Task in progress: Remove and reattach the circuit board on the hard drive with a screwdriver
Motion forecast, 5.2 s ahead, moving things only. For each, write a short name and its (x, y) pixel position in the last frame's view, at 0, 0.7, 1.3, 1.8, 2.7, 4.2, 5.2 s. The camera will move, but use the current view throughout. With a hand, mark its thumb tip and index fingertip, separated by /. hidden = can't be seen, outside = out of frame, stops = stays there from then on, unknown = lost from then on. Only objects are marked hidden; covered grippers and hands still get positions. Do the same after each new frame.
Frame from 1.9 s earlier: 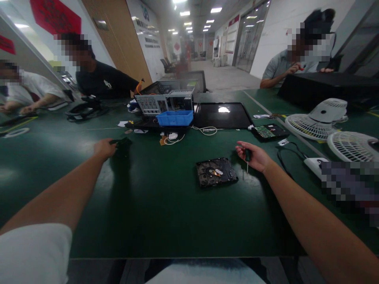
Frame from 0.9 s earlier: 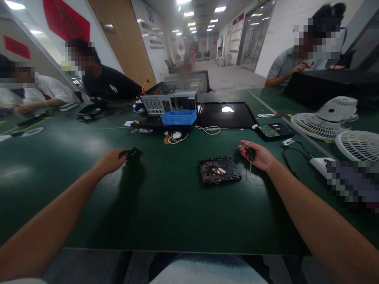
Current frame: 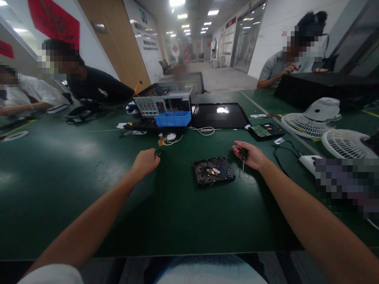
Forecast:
green circuit board: (158, 153) (182, 152) (210, 142) (223, 151) (225, 159) stops
black hard drive: (214, 172) (214, 172) (214, 172) (214, 172) (216, 161) stops
dark green-handled screwdriver: (244, 156) (245, 156) (249, 168) (248, 170) (250, 170) (246, 170) (246, 171)
left hand: (157, 155)/(156, 157) (181, 153)/(180, 153) (207, 145)/(208, 143) (220, 153)/(220, 150) (215, 173)/(205, 147) (227, 181)/(229, 168) (226, 182)/(228, 168)
right hand: (238, 144)/(237, 141) (241, 142)/(240, 140) (235, 151)/(232, 148) (233, 151)/(234, 150) (232, 151)/(234, 151) (228, 155)/(228, 150) (227, 156)/(227, 152)

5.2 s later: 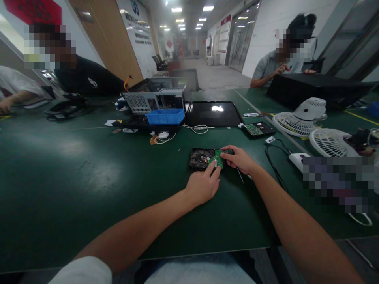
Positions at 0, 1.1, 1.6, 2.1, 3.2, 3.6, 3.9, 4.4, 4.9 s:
left hand: (219, 181)/(221, 167) (217, 180)/(219, 166) (217, 179)/(219, 166) (201, 161)/(202, 154) (177, 148)/(178, 149) (176, 147)/(176, 148) (176, 147)/(176, 148) (177, 147)/(177, 148) (173, 145)/(173, 145)
right hand: (220, 154)/(220, 150) (217, 155)/(219, 151) (217, 156)/(219, 151) (226, 148)/(227, 148) stops

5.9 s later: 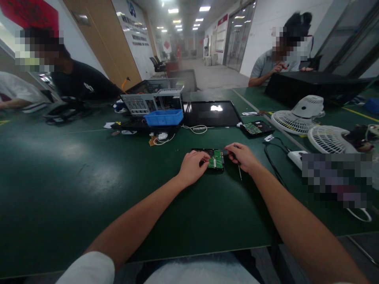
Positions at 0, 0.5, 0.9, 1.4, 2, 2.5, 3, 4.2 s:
left hand: (208, 162)/(210, 159) (202, 155)/(205, 153) (205, 159)/(208, 158) (204, 165)/(207, 163) (206, 165)/(210, 163) (206, 166)/(211, 161) (205, 164)/(210, 161) (208, 162)/(210, 160)

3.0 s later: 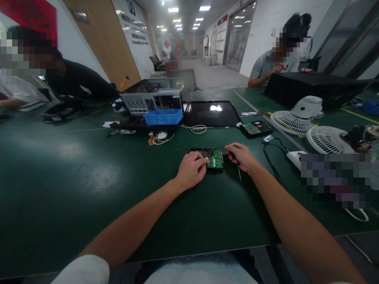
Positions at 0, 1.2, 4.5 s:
dark green-handled screwdriver: (238, 166) (238, 166) (217, 124)
left hand: (205, 164)/(209, 161) (207, 162)/(209, 161) (206, 174)/(210, 164)
right hand: (225, 147)/(227, 148) (225, 147)/(227, 149) (209, 119)/(207, 114)

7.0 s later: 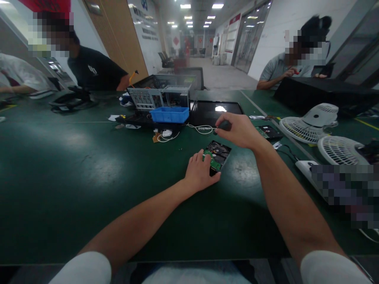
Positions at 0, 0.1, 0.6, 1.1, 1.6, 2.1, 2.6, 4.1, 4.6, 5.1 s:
dark green-handled screwdriver: (224, 128) (226, 130) (225, 132) (226, 135) stops
left hand: (219, 172)/(210, 157) (217, 172)/(209, 157) (214, 171)/(209, 156) stops
right hand: (217, 130)/(217, 126) (220, 134)/(220, 130) (224, 135)/(221, 131) (226, 138)/(222, 134) (226, 139)/(222, 135) (223, 137)/(222, 136) (223, 136)/(225, 138) (223, 140)/(220, 133) (224, 140)/(219, 134) (221, 141)/(221, 136)

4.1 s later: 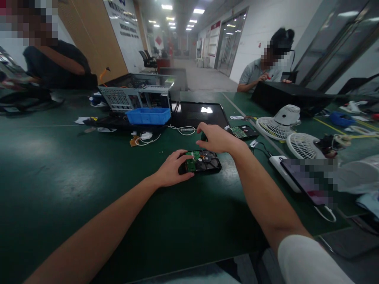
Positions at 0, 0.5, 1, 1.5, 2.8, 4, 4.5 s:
left hand: (193, 175)/(194, 157) (193, 175)/(194, 156) (192, 175)/(194, 157) (192, 175)/(194, 156) (192, 168)/(193, 153) (189, 165)/(192, 153) (188, 165)/(191, 155)
right hand: (201, 140)/(198, 133) (202, 141)/(198, 135) (199, 142)/(199, 137) (199, 125)/(198, 136) (200, 131)/(198, 138) stops

